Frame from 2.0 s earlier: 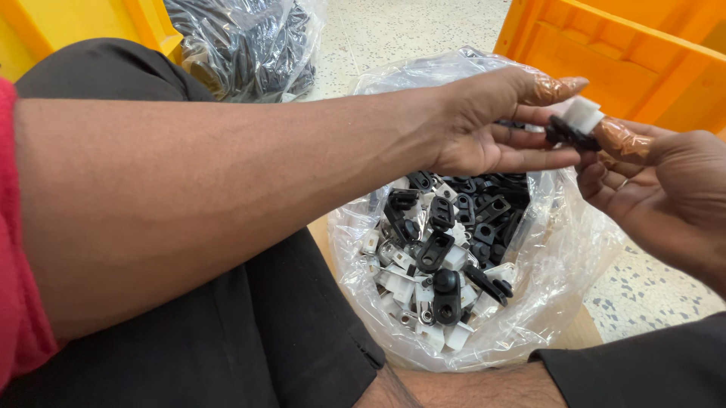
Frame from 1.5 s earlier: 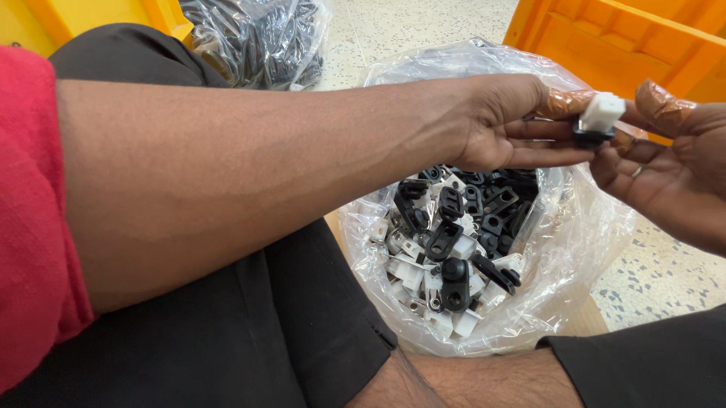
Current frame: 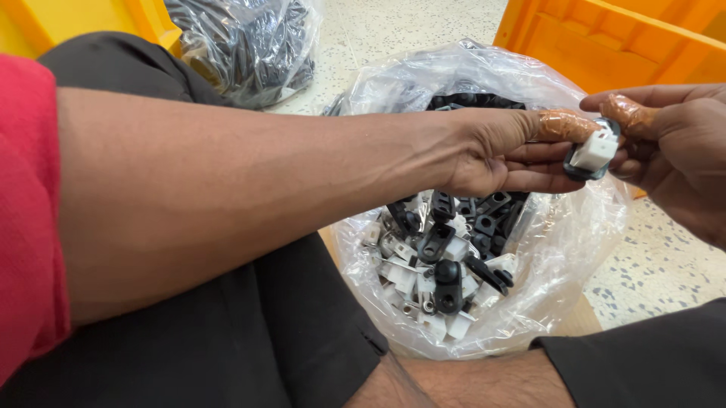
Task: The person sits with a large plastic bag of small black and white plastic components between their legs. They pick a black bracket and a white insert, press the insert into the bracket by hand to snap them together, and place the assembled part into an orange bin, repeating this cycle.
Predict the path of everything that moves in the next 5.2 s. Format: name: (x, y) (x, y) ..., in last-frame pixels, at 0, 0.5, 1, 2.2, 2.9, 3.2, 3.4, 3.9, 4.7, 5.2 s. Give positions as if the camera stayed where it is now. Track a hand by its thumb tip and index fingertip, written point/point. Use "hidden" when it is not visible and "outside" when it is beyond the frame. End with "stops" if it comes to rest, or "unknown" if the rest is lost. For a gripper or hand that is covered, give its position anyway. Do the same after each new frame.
black bracket with white insert: (592, 152) (590, 139) (577, 138) (592, 118) (585, 113) hidden hidden hidden hidden hidden
black plastic bracket: hidden hidden hidden hidden hidden hidden hidden hidden (517, 88) (499, 91)
left hand: (584, 133)/(582, 146) (599, 113)/(582, 137) (566, 116)/(573, 130) (597, 116)/(604, 125) (573, 111)/(585, 100) (544, 101)/(528, 106) (499, 150)/(501, 150) (511, 170)/(499, 154) (540, 66)/(537, 83) (520, 66)/(518, 88)
right hand: (618, 98)/(589, 109) (613, 125)/(595, 130) (596, 106)/(579, 120) (616, 95)/(594, 105) (627, 92)/(593, 119) (630, 78)/(598, 96) (568, 132)/(551, 136) (528, 159)/(518, 159) (453, 226)/(468, 235) (464, 212)/(465, 214)

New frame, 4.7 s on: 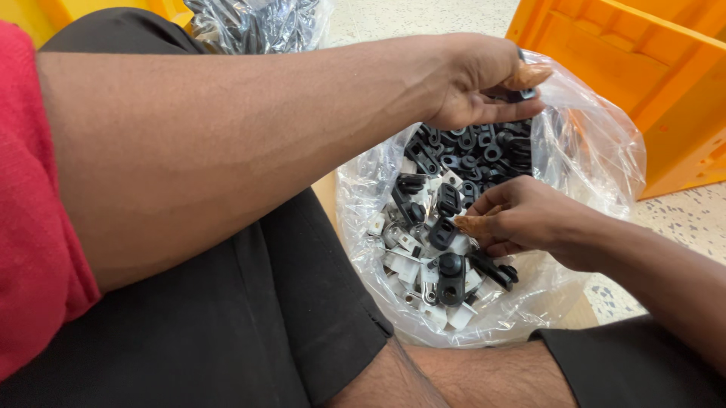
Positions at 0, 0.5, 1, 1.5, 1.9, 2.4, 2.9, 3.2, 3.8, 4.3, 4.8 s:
black plastic bracket: (525, 86) (507, 89) (507, 77) (562, 53) (571, 55) (590, 69) (587, 92) (579, 111) (581, 101) (589, 123) (591, 108)
white insert with metal tab: hidden hidden hidden (607, 79) (603, 79) (606, 82) (614, 84) (614, 76) (589, 76) (597, 100) (602, 83)
left hand: (550, 65)/(546, 82) (530, 64)/(527, 86) (530, 78)/(520, 95) (573, 73)/(575, 71) (582, 82)/(571, 75) (590, 66)/(573, 78) (577, 47)/(552, 102) (590, 83)/(582, 97) (577, 57)/(576, 92) (577, 97)/(576, 118) (591, 69)/(591, 98)
right hand: (455, 222)/(470, 232) (467, 208)/(467, 211) (478, 205)/(475, 197) (615, 85)/(626, 54) (600, 92)/(607, 70) (633, 112)/(598, 81) (625, 112)/(612, 87) (629, 98)/(618, 76) (625, 108)/(598, 102) (620, 106)/(605, 83) (624, 94)/(611, 90)

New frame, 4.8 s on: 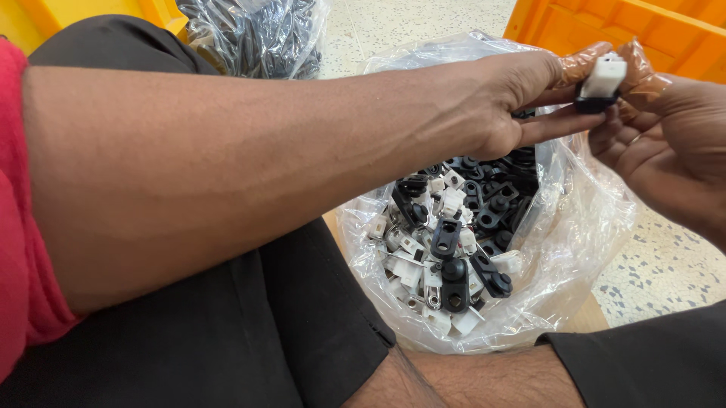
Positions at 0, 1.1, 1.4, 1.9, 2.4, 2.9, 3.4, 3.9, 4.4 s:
black plastic bracket: (594, 102) (595, 130) (589, 151) (581, 157) (581, 108) (604, 116) (598, 141) (588, 122) (609, 105)
white insert with metal tab: (605, 77) (618, 113) (611, 132) (602, 139) (561, 77) (589, 84) (593, 97) (578, 78) (593, 71)
left hand: (593, 63)/(594, 92) (606, 90)/(602, 110) (598, 109)/(592, 126) (603, 114)/(584, 134) (581, 95)/(583, 108) (596, 91)/(604, 111) (610, 96)/(615, 117) (581, 88)/(587, 106) (584, 97)/(576, 108)
right hand: (628, 87)/(614, 84) (651, 49)/(610, 78) (637, 67)/(601, 83) (614, 86)/(586, 108) (617, 97)/(594, 106) (627, 86)/(598, 102) (619, 95)/(601, 88) (617, 87)/(595, 104) (630, 73)/(599, 92)

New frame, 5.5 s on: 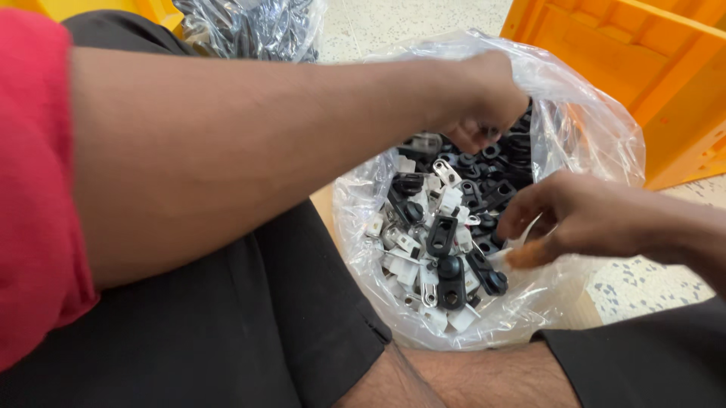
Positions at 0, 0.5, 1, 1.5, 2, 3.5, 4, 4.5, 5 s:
black plastic bracket: (492, 131) (511, 110) (505, 120) (473, 130) (519, 126) (548, 108) (547, 118) (557, 132) (572, 123)
white insert with metal tab: (501, 260) (508, 258) (490, 224) (540, 149) (557, 114) (574, 100) (563, 101) (566, 111) (591, 106)
left hand: (512, 113)/(501, 124) (516, 101)/(513, 108) (515, 109)/(509, 121) (493, 120)/(488, 130) (523, 113)/(522, 121) (560, 81)/(554, 123) (549, 92)/(544, 107) (561, 93)/(562, 115) (588, 83)/(591, 103)
right hand: (506, 260)/(512, 239) (510, 283)/(512, 246) (502, 236)/(498, 226) (547, 155)/(540, 135) (557, 131)/(563, 106) (585, 111)/(576, 98) (590, 117)/(572, 107) (600, 88)/(581, 90) (625, 123)/(600, 95)

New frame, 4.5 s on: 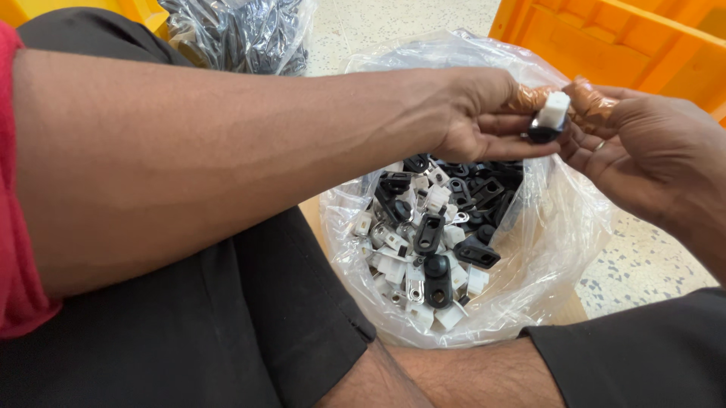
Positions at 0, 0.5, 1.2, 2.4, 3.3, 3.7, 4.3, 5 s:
black plastic bracket: (546, 131) (560, 122) (555, 146) (580, 112) (584, 133) (589, 98) (585, 110) hidden
white insert with metal tab: (554, 110) (578, 105) (569, 132) (565, 78) (581, 85) (571, 61) (578, 76) hidden
left hand: (549, 93)/(550, 115) (575, 83)/(578, 103) (570, 109)/(565, 121) (573, 90)/(579, 111) (582, 101)/(584, 117) (572, 82)/(577, 68) (578, 99)/(559, 85) (495, 110)/(482, 122)
right hand: (586, 88)/(568, 90) (611, 122)/(587, 95) (597, 79)/(574, 92) (602, 74)/(578, 93) (602, 87)/(582, 79) (629, 61)/(598, 64) (620, 77)/(599, 84) (577, 127)/(560, 136)

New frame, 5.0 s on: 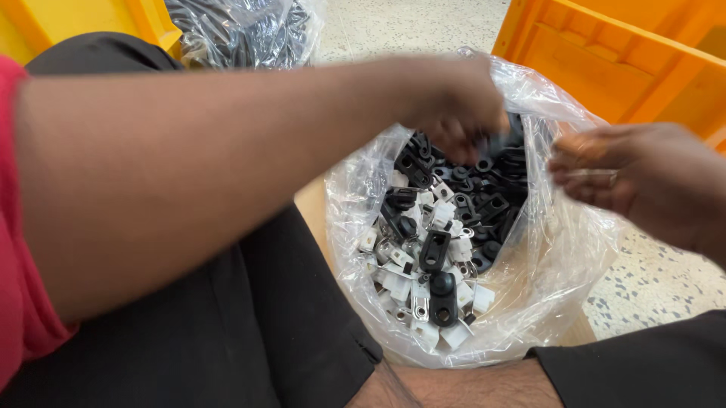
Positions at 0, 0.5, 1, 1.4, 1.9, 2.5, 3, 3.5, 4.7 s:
black plastic bracket: (497, 141) (508, 114) (525, 135) (548, 91) (587, 93) (561, 123) (559, 116) (564, 122) (567, 158)
white insert with metal tab: hidden (487, 220) (553, 129) (575, 110) (569, 134) (586, 100) (576, 84) (570, 101) (586, 143)
left hand: (498, 125)/(486, 137) (511, 104)/(503, 114) (526, 115)/(525, 123) (556, 102)/(554, 103) (567, 108)/(561, 85) (574, 91)/(559, 121) (567, 78)/(567, 88) (565, 90)/(573, 110) (588, 123)/(580, 135)
right hand: (581, 143)/(564, 151) (480, 230)/(484, 218) (551, 147)/(553, 128) (573, 122)/(579, 108) (605, 127)/(572, 119) (606, 111)/(599, 88) (591, 108)/(570, 108) (617, 85)/(595, 105) (606, 93)/(584, 108)

